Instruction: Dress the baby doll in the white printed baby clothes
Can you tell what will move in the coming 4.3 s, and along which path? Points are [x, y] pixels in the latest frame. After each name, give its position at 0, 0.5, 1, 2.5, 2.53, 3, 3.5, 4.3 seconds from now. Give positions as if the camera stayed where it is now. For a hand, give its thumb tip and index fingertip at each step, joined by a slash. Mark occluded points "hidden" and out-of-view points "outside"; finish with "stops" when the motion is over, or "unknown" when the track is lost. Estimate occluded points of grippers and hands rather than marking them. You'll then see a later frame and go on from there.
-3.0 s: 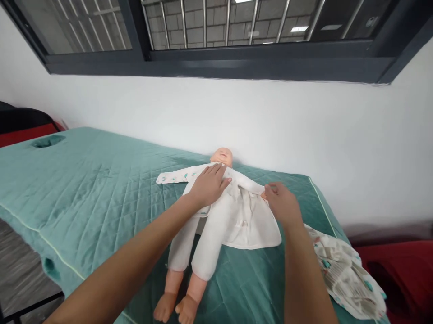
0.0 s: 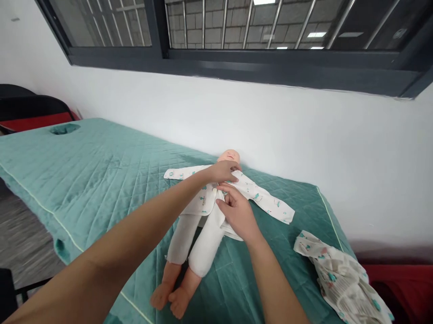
baby doll: [208, 214] [208, 214] [208, 214] [208, 214] [208, 214] [208, 214] [210, 213] [222, 209]
white printed baby shirt: [222, 192] [218, 191] [211, 189] [213, 196] [213, 196] [213, 196] [214, 195] [227, 188]
left hand: [237, 180]/[241, 172] [216, 161]/[218, 158] [181, 211]/[189, 202] [171, 217]/[172, 217] [171, 217]/[172, 217] [169, 220]/[175, 216] [189, 189]/[193, 188] [213, 172]/[219, 172]
right hand: [219, 200]/[215, 189] [221, 196]/[214, 189] [218, 200]/[225, 180] [240, 241]/[239, 223] [240, 241]/[239, 222] [242, 250]/[249, 221] [247, 197]/[241, 195] [253, 185]/[244, 182]

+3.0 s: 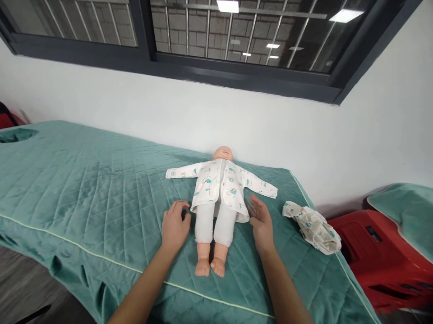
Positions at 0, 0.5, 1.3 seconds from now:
baby doll: [219, 201] [218, 201] [226, 196]
white printed baby shirt: [221, 185] [220, 185] [228, 178]
left hand: [185, 212]/[189, 207] [199, 183]/[200, 182] [215, 166]/[219, 166]
right hand: [251, 221]/[252, 199] [246, 182]/[240, 182] [248, 173]/[239, 172]

